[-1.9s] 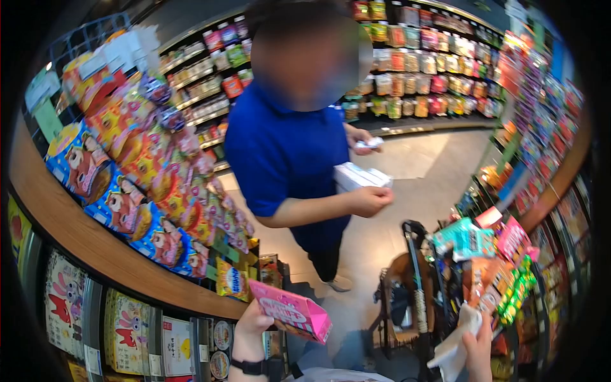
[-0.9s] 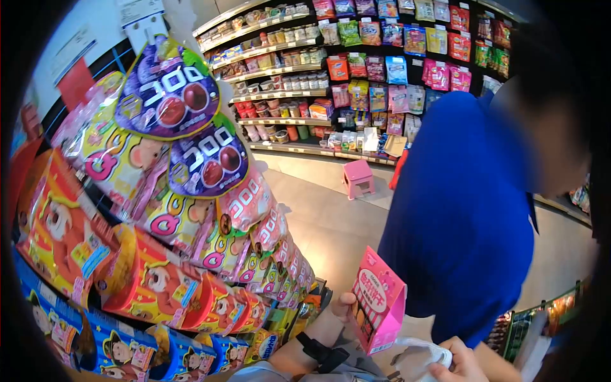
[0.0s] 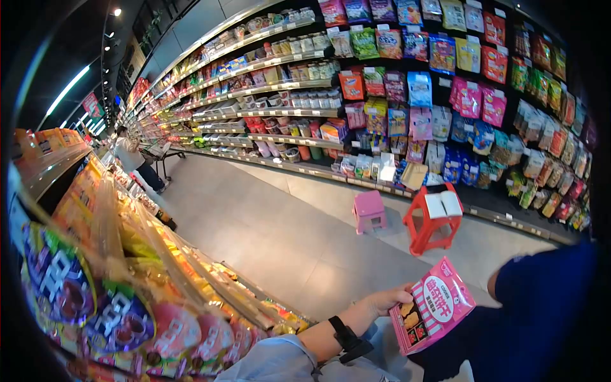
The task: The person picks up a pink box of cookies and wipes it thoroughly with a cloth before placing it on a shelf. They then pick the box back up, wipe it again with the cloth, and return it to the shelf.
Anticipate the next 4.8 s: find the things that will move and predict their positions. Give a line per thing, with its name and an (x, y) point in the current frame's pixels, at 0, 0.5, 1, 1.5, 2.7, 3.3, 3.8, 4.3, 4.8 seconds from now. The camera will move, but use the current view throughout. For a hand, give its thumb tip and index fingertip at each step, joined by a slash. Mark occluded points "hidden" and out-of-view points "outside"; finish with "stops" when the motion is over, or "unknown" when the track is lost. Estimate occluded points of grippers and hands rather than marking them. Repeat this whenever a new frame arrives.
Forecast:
pink cookie box: (380, 274) (351, 170) (256, 150) (195, 149) (165, 132) (172, 121) (181, 116) stops
white cloth: (427, 310) (398, 159) (249, 132) (193, 146) hidden hidden hidden hidden hidden
white plastic bin with blue-green label: hidden hidden hidden hidden (200, 111) (200, 111) (196, 110) (192, 108) (189, 104)

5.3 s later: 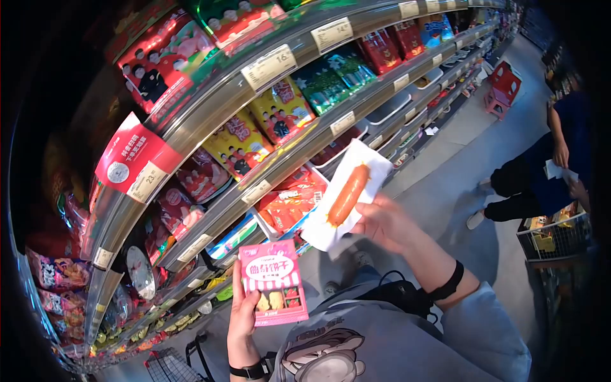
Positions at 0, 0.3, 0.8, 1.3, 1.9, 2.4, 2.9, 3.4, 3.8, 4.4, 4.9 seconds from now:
pink cookie box: (273, 284) (321, 264) (345, 294) (316, 313) (283, 299) (276, 300) (290, 280) (303, 283) (304, 288) (284, 278) (282, 278)
red sausage packet: (347, 196) (365, 227) (380, 239) (367, 301) (302, 260) (291, 261) (305, 232) (320, 234) (318, 245) (291, 247) (290, 242)
left hand: (259, 292)/(239, 260) (301, 255)/(303, 236) (320, 274)/(331, 247) (305, 269)/(317, 256) (253, 260)/(267, 248) (242, 263)/(254, 251) (266, 240)/(276, 237) (276, 244)/(285, 241) (275, 248)/(285, 245) (246, 255)/(257, 244) (243, 250)/(254, 241)
right hand: (361, 205)/(346, 192) (387, 233)/(390, 206) (386, 260)/(372, 248) (376, 313)/(369, 321) (358, 228)/(353, 232) (347, 231)/(345, 228) (313, 271)/(288, 239) (317, 278)/(298, 244) (323, 277)/(314, 247) (341, 239)/(341, 220) (342, 231)/(340, 216)

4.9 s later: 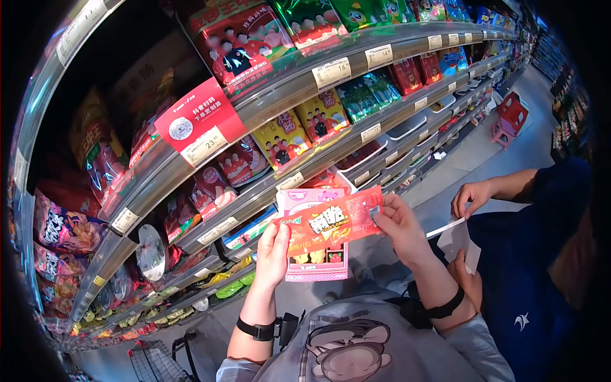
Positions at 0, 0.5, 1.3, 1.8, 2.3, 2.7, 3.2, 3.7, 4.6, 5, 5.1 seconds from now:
pink cookie box: (315, 256) (315, 254) (274, 305) (266, 315) (278, 301) (294, 293) (302, 292) (306, 294) (302, 299) (290, 287) (286, 277)
white cloth: hidden hidden hidden hidden hidden (259, 255) hidden hidden hidden (252, 246) (242, 236)
red sausage packet: (329, 221) (329, 220) (279, 276) (267, 287) (282, 273) (302, 269) (297, 276) (315, 273) (310, 277) (297, 259) (300, 242)
red sausage packet: hidden hidden (314, 198) (309, 196) (321, 205) (310, 243) (313, 253) (326, 258) (317, 261) hidden hidden
left hand: (282, 226)/(293, 220) (285, 226)/(295, 221) (247, 287)/(251, 279) (236, 299)/(239, 291) (248, 283)/(254, 278) (266, 271)/(273, 263) (273, 267)/(281, 259) (278, 262)/(291, 256) (281, 269)/(289, 263) (268, 265)/(271, 260) (264, 261)/(264, 256)
right hand: (376, 213)/(374, 202) (374, 213)/(372, 203) (326, 200)/(327, 190) (333, 194)/(325, 193) (336, 196)/(332, 194) (327, 230)/(322, 226) (330, 245)/(322, 239) (324, 248)/(331, 243) (311, 254)/(323, 251) (312, 238)/(318, 217) (328, 225)/(343, 211)

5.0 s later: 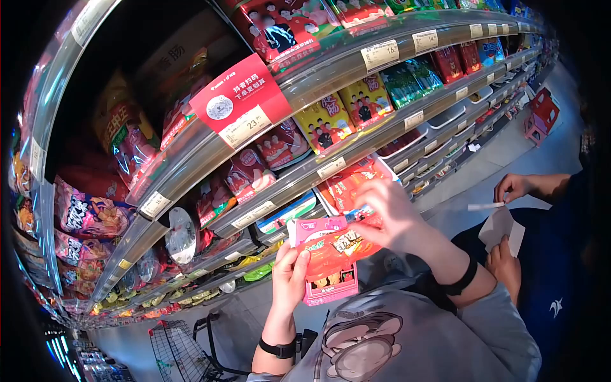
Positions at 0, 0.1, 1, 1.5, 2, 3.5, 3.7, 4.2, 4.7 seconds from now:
pink cookie box: (328, 277) (325, 267) (348, 259) (354, 262) (343, 223) (354, 265) (345, 267) (333, 266) (320, 253)
white cloth: (291, 232) (281, 222) (311, 210) (314, 216) hidden (314, 210) (311, 208) (300, 204) (268, 177)
red sausage packet: (339, 248) (343, 231) (365, 218) (376, 217) (368, 237) (374, 225) (368, 226) (356, 228) (348, 212)
left hand: (307, 253)/(310, 247) (303, 248)/(304, 243) (321, 228)/(329, 226) (329, 237)/(331, 236) (329, 242)/(335, 238) (325, 233)/(333, 233) (315, 229)/(327, 232) (300, 225)/(313, 228) (285, 215)/(294, 213)
right hand: (357, 227)/(365, 206) (374, 214)/(391, 200) (403, 204)/(387, 199) (398, 211)/(390, 194) (364, 258)/(354, 244) (396, 226)/(392, 205) (387, 235)/(384, 213) (387, 239)/(380, 215) (389, 224)/(384, 193)

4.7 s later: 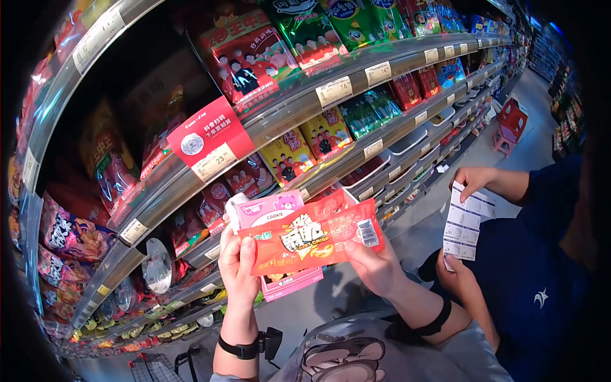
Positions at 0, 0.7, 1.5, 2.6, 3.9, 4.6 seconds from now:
pink cookie box: (284, 275) (323, 264) (324, 260) (323, 265) (312, 269) (301, 295)
white cloth: (235, 207) (269, 204) (279, 204) (277, 209) (266, 220) (265, 260)
red sausage packet: (307, 236) (334, 222) (338, 220) (339, 223) (325, 230) (310, 265)
left hand: (251, 241)/(260, 240) (288, 228)/(291, 227) (298, 224)/(300, 227) (297, 228)/(299, 234) (284, 238)/(287, 242) (276, 274)/(283, 274)
right hand: (345, 244)/(339, 217) (363, 213)/(352, 193) (364, 212)/(354, 198) unknown

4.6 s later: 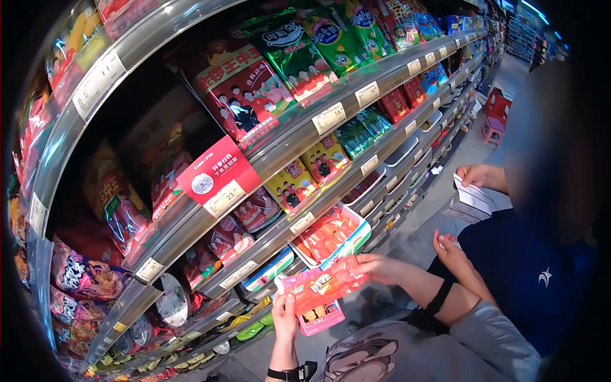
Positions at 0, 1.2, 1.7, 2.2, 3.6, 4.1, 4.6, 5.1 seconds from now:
pink cookie box: (318, 312) (278, 339) (277, 343) (273, 352) outside (549, 349) (584, 265) (586, 185)
white cloth: (280, 284) hidden hidden hidden hidden hidden hidden (584, 179)
white plastic bin with blue-green label: (330, 237) (330, 237) (330, 238) (317, 228) hidden hidden hidden hidden
red sausage packet: (323, 284) (324, 236) (325, 235) hidden hidden hidden hidden hidden
left hand: (292, 295)/(299, 295) (250, 340)/(260, 341) (248, 343)/(258, 339) (252, 354)/(257, 350) outside unknown
right hand: (352, 271)/(342, 266) (341, 224)/(335, 217) (334, 261)/(351, 268) (322, 258)/(332, 263) unknown

